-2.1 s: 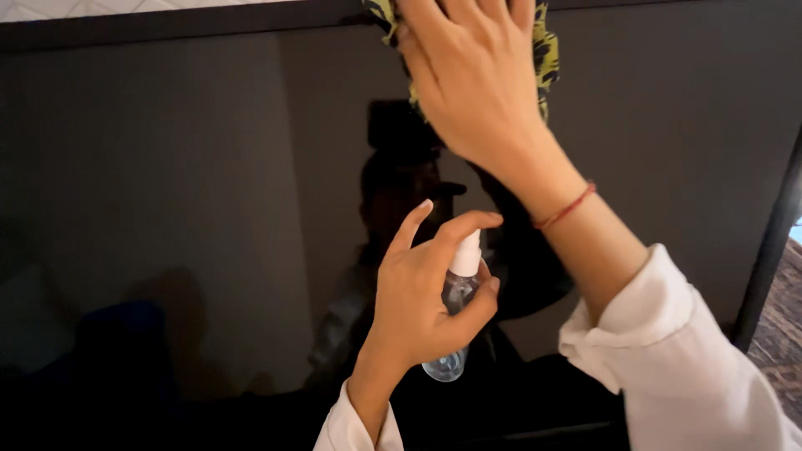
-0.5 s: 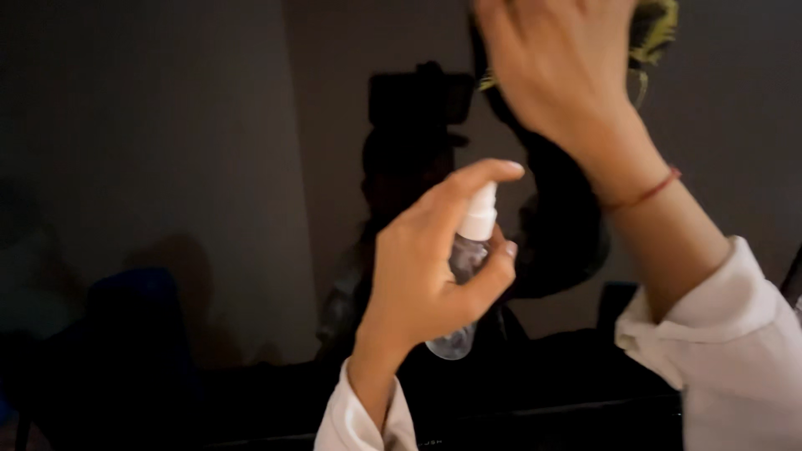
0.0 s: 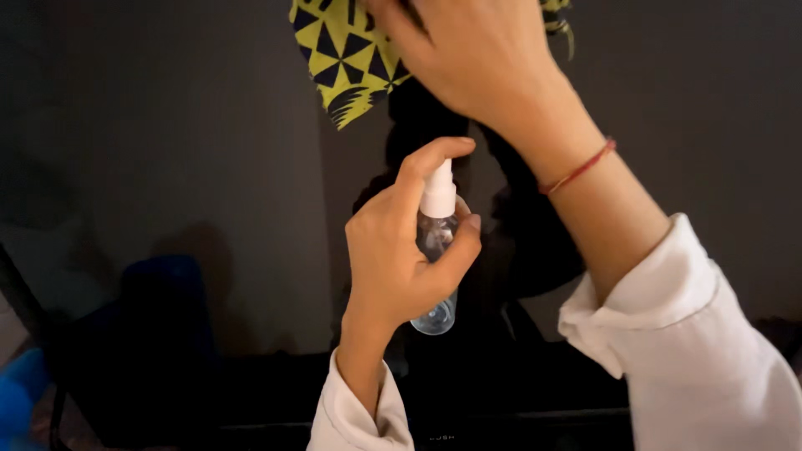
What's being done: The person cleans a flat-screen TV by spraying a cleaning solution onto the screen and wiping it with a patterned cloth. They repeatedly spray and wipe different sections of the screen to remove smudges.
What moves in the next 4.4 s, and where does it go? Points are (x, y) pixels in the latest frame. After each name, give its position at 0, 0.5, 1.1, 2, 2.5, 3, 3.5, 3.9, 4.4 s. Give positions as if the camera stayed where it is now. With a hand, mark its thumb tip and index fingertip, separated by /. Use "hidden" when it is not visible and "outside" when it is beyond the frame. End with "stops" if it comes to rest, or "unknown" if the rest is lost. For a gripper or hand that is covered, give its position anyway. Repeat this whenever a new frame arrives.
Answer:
small clear spray bottle: (436, 246) (413, 238) (433, 251) (455, 259) (454, 264) (453, 261) (449, 262) (452, 262) (462, 263)
yellow and black patterned cloth: (407, 31) (576, 23) (718, 17) (502, 17) (605, 16) (694, 16) (773, 15) (718, 21) (457, 26)
left hand: (467, 216)/(464, 142) (445, 208)/(439, 137) (467, 232)/(463, 164) (488, 236)/(488, 169) (486, 245)/(486, 178) (487, 244)/(487, 176) (483, 242)/(484, 178) (483, 240)/(483, 177) (492, 240)/(492, 179)

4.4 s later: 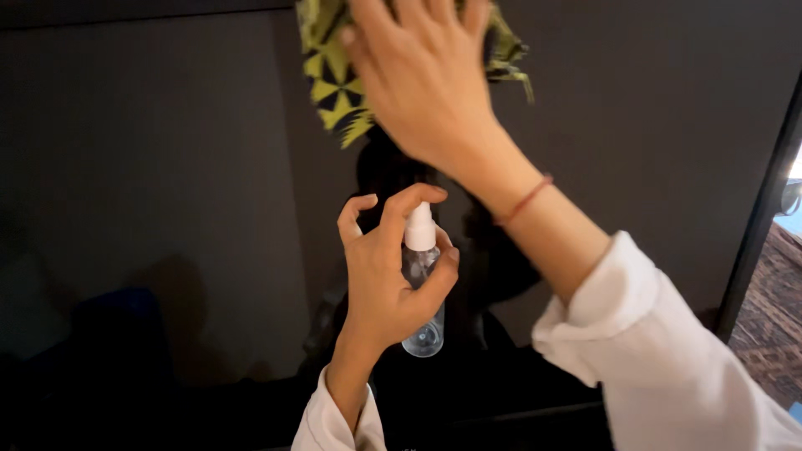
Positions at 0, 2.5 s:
small clear spray bottle: (421, 278) (198, 267)
yellow and black patterned cloth: (395, 56) (372, 74)
left hand: (448, 253)/(441, 195) (222, 222)/(179, 168)
right hand: (370, 35)/(362, 2) (380, 43)/(404, 51)

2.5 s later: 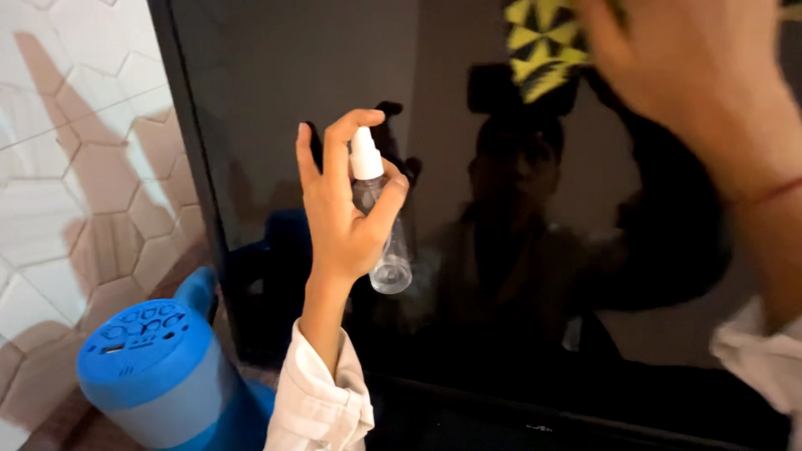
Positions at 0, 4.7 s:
small clear spray bottle: (377, 210) (360, 201)
yellow and black patterned cloth: (570, 35) (422, 23)
left hand: (401, 174)/(380, 119) (373, 160)/(347, 102)
right hand: outside/(615, 7) (399, 9)/outside

